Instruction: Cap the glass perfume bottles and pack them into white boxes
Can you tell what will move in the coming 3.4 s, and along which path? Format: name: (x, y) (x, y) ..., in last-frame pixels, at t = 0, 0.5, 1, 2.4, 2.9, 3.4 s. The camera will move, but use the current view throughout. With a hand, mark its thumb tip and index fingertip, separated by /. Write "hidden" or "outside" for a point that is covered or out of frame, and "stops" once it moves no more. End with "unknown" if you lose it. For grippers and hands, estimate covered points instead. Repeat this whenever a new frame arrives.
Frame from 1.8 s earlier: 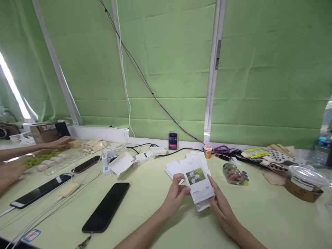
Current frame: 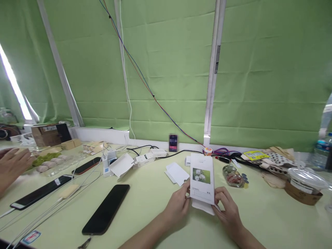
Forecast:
white box with flower picture: (202, 182) (196, 196) (197, 195) (200, 184) (198, 184) (197, 181)
left hand: (192, 198)/(195, 183) (183, 186)/(182, 166) (182, 184)/(180, 170) (194, 204)/(199, 187) (196, 203)/(200, 193) (190, 194)/(194, 181)
right hand: (214, 200)/(216, 207) (211, 203)/(215, 212) (212, 202)/(214, 210) (213, 192)/(213, 195) (212, 193)/(212, 194) (209, 194)/(208, 195)

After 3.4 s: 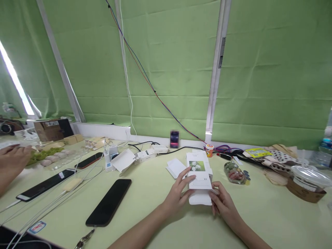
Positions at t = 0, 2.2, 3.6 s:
left hand: (191, 190)/(196, 177) (190, 190)/(194, 177) (192, 196)/(199, 184)

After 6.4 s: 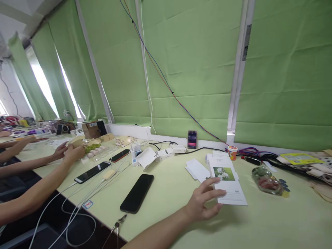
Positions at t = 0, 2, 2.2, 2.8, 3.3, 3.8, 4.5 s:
white box with flower picture: (227, 183) (235, 207) (231, 201) (239, 198) (237, 202) (235, 202) (227, 205)
left hand: (222, 207)/(227, 193) (241, 240)/(223, 182) unknown

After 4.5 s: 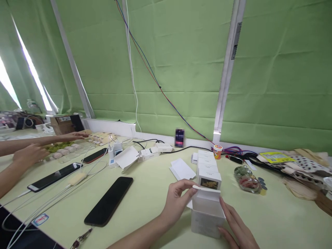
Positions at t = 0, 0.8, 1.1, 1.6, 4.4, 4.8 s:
white box with flower picture: (207, 214) (207, 215) (206, 215) (204, 215) (218, 207) (218, 207)
plain white box: (182, 169) (182, 169) (182, 169) (182, 169) (169, 169) (181, 181)
left hand: (198, 188)/(199, 188) (198, 190)/(201, 190) (198, 188)/(202, 189) (195, 189)/(202, 194) (172, 164)/(177, 167) (173, 177)/(192, 172)
right hand: (223, 224)/(219, 200) (223, 222)/(220, 199) (222, 221)/(220, 198) (217, 221)/(217, 198) outside/(193, 248) (219, 242)/(207, 233)

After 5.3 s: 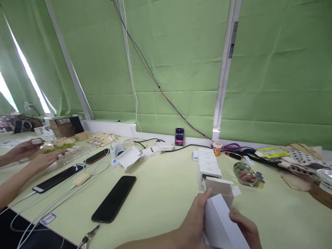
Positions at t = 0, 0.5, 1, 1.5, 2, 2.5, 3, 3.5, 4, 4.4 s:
white box with flower picture: (220, 192) (220, 192) (221, 198) (217, 198) (218, 199) (212, 198) (211, 201) (214, 204) stops
plain white box: (223, 225) (183, 172) (174, 173) stops
left hand: outside/(211, 189) (187, 179)/(178, 159) (185, 174)/(183, 165) (222, 220)/(222, 200) (209, 203)/(205, 179) (202, 187)/(209, 186) (201, 183)/(207, 183) (209, 200)/(208, 181) (206, 196)/(204, 176) (208, 197)/(207, 179)
right hand: (229, 233)/(217, 223) (245, 195)/(241, 184) (225, 201)/(229, 204) (233, 217)/(227, 204) (224, 200)/(222, 189) (229, 195)/(225, 192) (229, 197)/(222, 196) (232, 196)/(224, 193) (226, 199)/(221, 187) (225, 197)/(220, 188)

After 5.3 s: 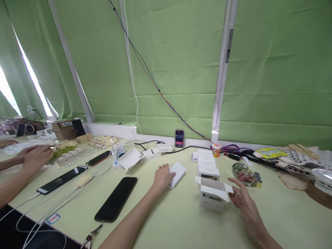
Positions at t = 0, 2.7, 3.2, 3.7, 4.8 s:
plain white box: (176, 174) (206, 220) (212, 224) (217, 229) (208, 221)
left hand: (173, 173)/(170, 169) (219, 232)/outside outside (218, 227)/(228, 244) (199, 221)/(226, 231)
right hand: (238, 189)/(228, 179) outside/(226, 217) (228, 241)/(217, 223) (232, 237)/(227, 224) unknown

